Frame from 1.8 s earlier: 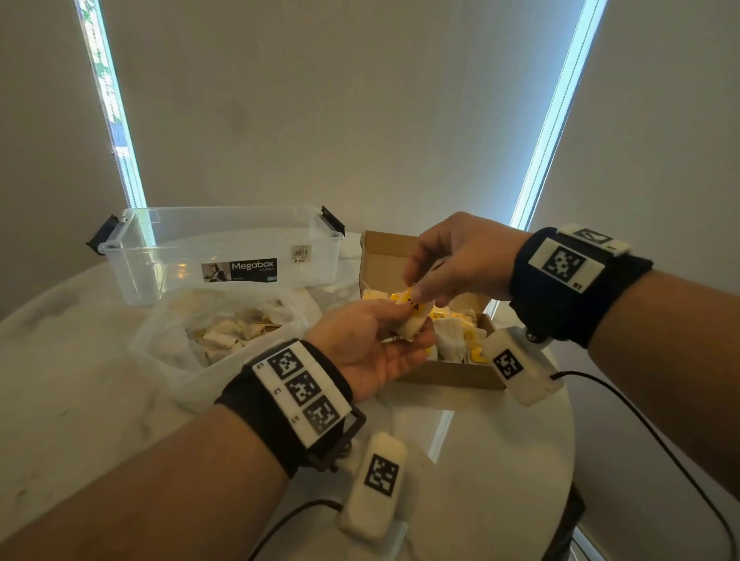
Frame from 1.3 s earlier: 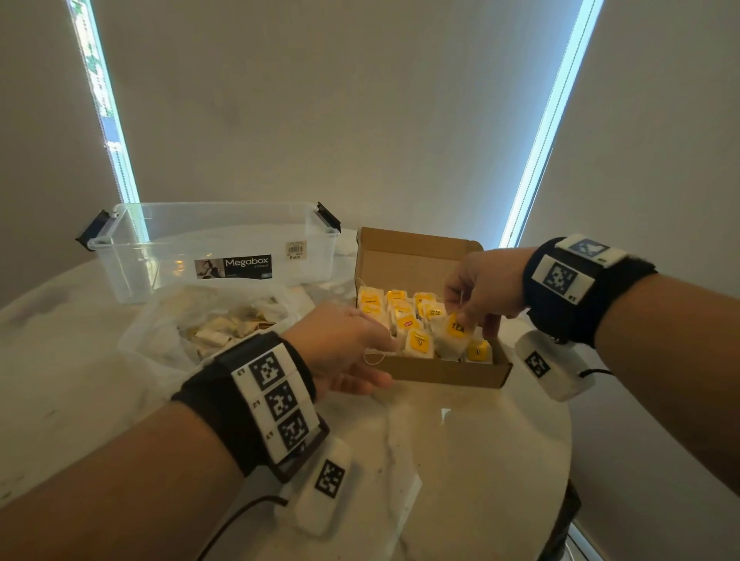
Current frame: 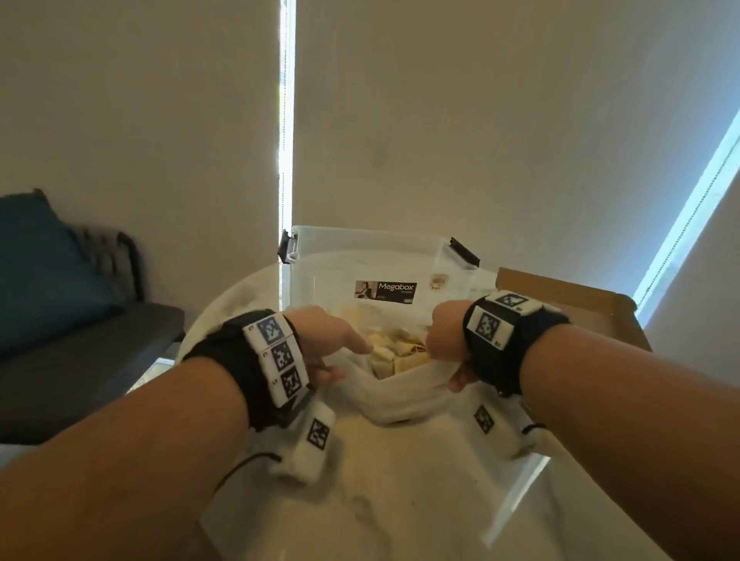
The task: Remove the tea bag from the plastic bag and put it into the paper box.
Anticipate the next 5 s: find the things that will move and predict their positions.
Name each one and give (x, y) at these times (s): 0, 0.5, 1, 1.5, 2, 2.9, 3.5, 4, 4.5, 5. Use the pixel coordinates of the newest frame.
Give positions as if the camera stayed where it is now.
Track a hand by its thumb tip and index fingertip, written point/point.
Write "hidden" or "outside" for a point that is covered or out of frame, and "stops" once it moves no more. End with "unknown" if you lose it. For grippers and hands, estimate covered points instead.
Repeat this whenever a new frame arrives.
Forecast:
bunch of tea bags: hidden hidden hidden (395, 352) (428, 277) (479, 307) (546, 337) (545, 359) (528, 367) (545, 385)
tea bag with green tag: hidden hidden hidden hidden hidden hidden (576, 304) (613, 319) (632, 391) (611, 351)
left hand: (364, 354)/(340, 348) (362, 382)/(364, 372) (372, 387)/(374, 374) (369, 382)/(368, 369) (392, 257)/(406, 302) (460, 272)/(482, 278) (554, 296)/(586, 307) (588, 336)/(591, 338) (562, 348)/(557, 337) (582, 367)/(582, 367)
right hand: (420, 344)/(431, 332) (438, 326)/(439, 314) (395, 381)/(376, 351) (401, 348)/(401, 346) (431, 267)/(430, 266) (503, 306)/(512, 314) (585, 289)/(579, 287) (617, 319)/(622, 310) (625, 376)/(621, 372) (625, 336)/(618, 335)

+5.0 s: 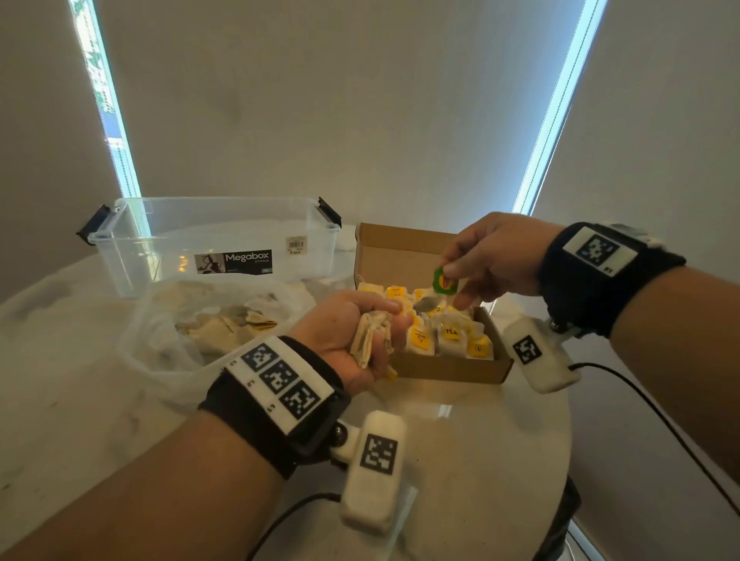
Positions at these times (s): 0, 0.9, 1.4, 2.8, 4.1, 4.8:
bunch of tea bags: (370, 337) (378, 330) (379, 338) (382, 287) (379, 314) (399, 321)
tea bag with green tag: (437, 291) (454, 295) (457, 335) stops
tea bag with yellow tag: hidden hidden hidden hidden (420, 285) (443, 272)
left hand: (402, 312)/(403, 312) (401, 285)/(413, 300) (405, 293)/(411, 301) (359, 245)/(392, 252) (411, 279)/(419, 282) (430, 277)/(425, 286)
right hand: (446, 275)/(440, 275) (451, 293)/(448, 287) (451, 329)/(435, 327) (413, 301)/(413, 286) (407, 270)/(406, 263) (425, 269)/(426, 266)

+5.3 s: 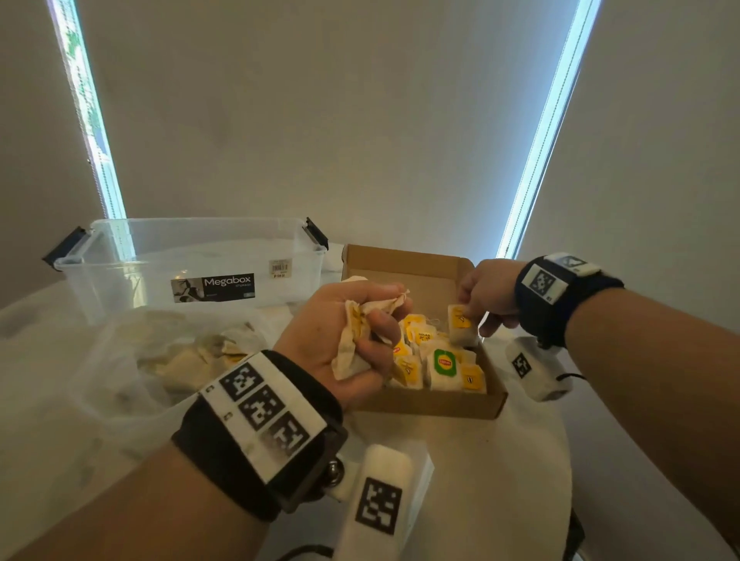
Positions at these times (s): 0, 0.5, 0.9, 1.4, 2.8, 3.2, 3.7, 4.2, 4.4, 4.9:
bunch of tea bags: (356, 333) (368, 338) (352, 328) (343, 325) (354, 357) (359, 357) (365, 363) (378, 360) (380, 366) (362, 371)
tea bag with yellow tag: (461, 324) (447, 329) hidden hidden hidden (445, 333) hidden hidden hidden hidden
tea bag with yellow tag: hidden hidden hidden (412, 322) (366, 333) (459, 284) (450, 331) hidden hidden hidden
tea bag with yellow tag: hidden hidden hidden hidden hidden hidden hidden hidden (406, 319) (452, 305)
left hand: (400, 291)/(402, 294) (409, 294)/(415, 302) (366, 292)/(382, 286) (352, 286)/(374, 287) (379, 308)/(397, 313) (380, 329)/(386, 332) (388, 336)/(400, 340) (393, 336)/(412, 324) (396, 340)/(411, 325) (385, 347)/(395, 341)
right hand: (468, 311)/(464, 314) (452, 322)/(464, 320) (404, 327)/(398, 325) (410, 318)/(405, 312) (365, 320)/(375, 315) (458, 273)/(450, 264) (452, 332)/(448, 324) (405, 291)/(422, 321) (397, 329)/(403, 332) (454, 296)/(454, 289)

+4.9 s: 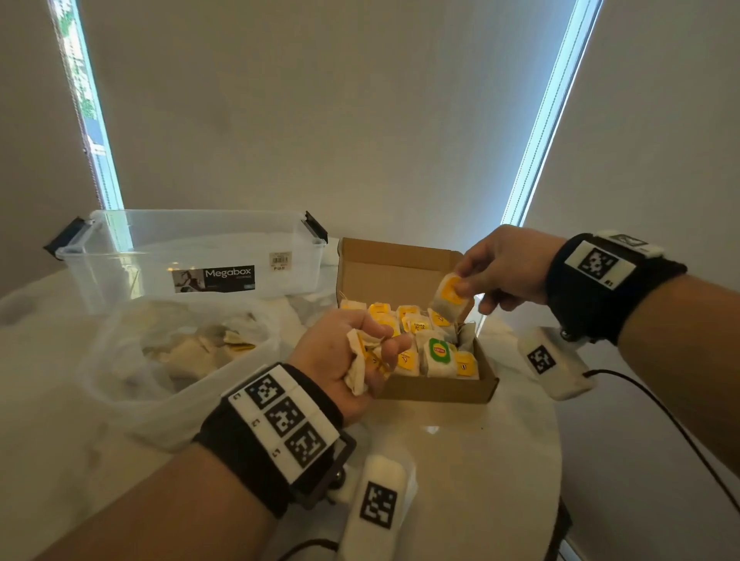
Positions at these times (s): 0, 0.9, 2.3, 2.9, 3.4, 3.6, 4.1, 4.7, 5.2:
bunch of tea bags: (363, 360) (359, 380) (360, 380) (358, 380) (359, 382) (356, 380) (354, 383) (357, 386) (353, 350)
tea bag with yellow tag: (450, 297) (444, 322) (461, 327) (469, 333) (461, 333) (462, 328) (445, 319) (456, 325) (457, 332)
left hand: (386, 337)/(396, 331) (385, 361)/(396, 361) (388, 364)/(398, 360) (385, 361)/(396, 359) (382, 364)/(395, 364) (381, 363)/(395, 364) (379, 364)/(390, 365) (383, 367)/(395, 368) (372, 316)/(390, 328)
right hand: (452, 289)/(452, 282) (438, 320)/(443, 316) (461, 314)/(468, 315) (476, 329)/(467, 329) (463, 322)/(466, 322) (468, 311)/(482, 318) (435, 302)/(437, 307) (460, 314)/(465, 322) (422, 265)/(427, 266)

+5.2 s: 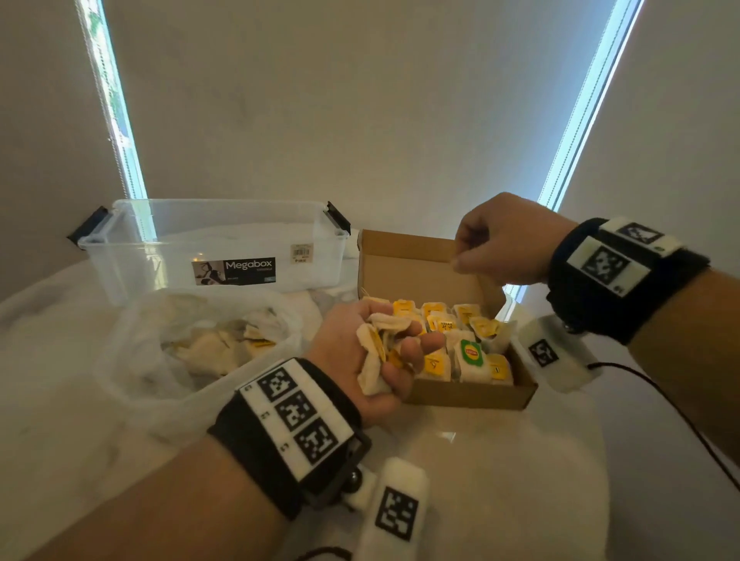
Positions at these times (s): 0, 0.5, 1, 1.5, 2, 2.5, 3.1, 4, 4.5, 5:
bunch of tea bags: (379, 350) (381, 364) (381, 363) (403, 357) (407, 375) (401, 401) (394, 366) (391, 341) (393, 359) hidden
tea bag with yellow tag: hidden (410, 314) (425, 295) (475, 316) (539, 321) (504, 331) (499, 335) stops
tea bag with yellow tag: hidden hidden hidden hidden hidden hidden hidden (416, 334) (423, 342) (440, 297)
left hand: (400, 314)/(421, 328) (375, 270)/(447, 320) (419, 305)/(429, 317) (443, 310)/(445, 313) (444, 338)/(451, 345) (436, 379)/(435, 380) (420, 322)/(442, 344) (412, 321)/(395, 300) (440, 310)/(453, 329) (454, 314)/(456, 317)
right hand: (454, 259)/(460, 260) (413, 302)/(412, 310) (436, 269)/(429, 286) (440, 302)/(435, 293) (523, 318)/(518, 307) (495, 323)/(493, 318) (483, 300)/(501, 288) (409, 341)/(437, 319) (441, 330)/(428, 299) (429, 292)/(445, 294)

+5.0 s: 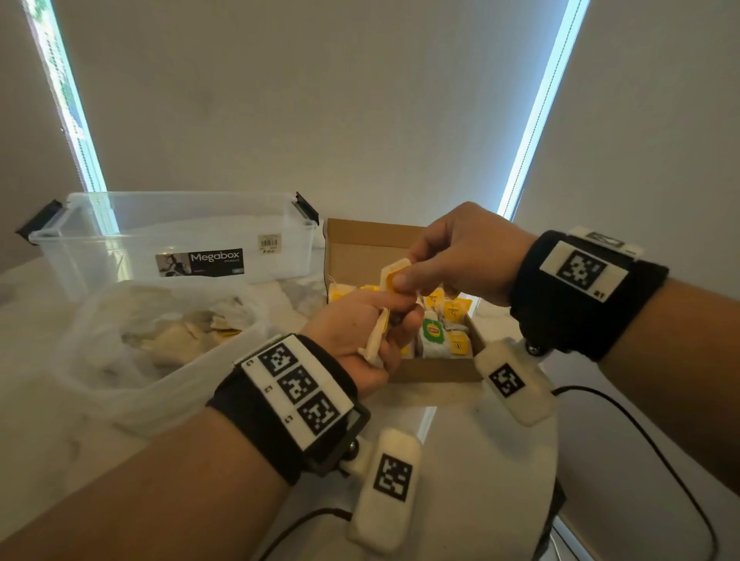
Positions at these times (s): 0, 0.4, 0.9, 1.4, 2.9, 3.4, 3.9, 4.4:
tea bag with yellow tag: (398, 279) (464, 327) (453, 315) hidden hidden (460, 337) stops
tea bag with yellow tag: (376, 337) (358, 363) (351, 358) (351, 340) (367, 330) (387, 283) (323, 267) (432, 285)
left hand: (413, 296)/(416, 298) (392, 349)/(400, 351) (384, 340)/(394, 350) (386, 300)/(392, 311) (335, 262)/(417, 307) (378, 289)/(390, 290) (361, 250)/(370, 283) (400, 333)/(401, 344)
right hand: (389, 276)/(404, 277) (462, 319)/(455, 316) (443, 309)/(449, 291) (348, 335)/(339, 311) (352, 335)/(354, 308) (379, 298)/(403, 292) (384, 251)/(366, 238) (437, 287)/(445, 279)

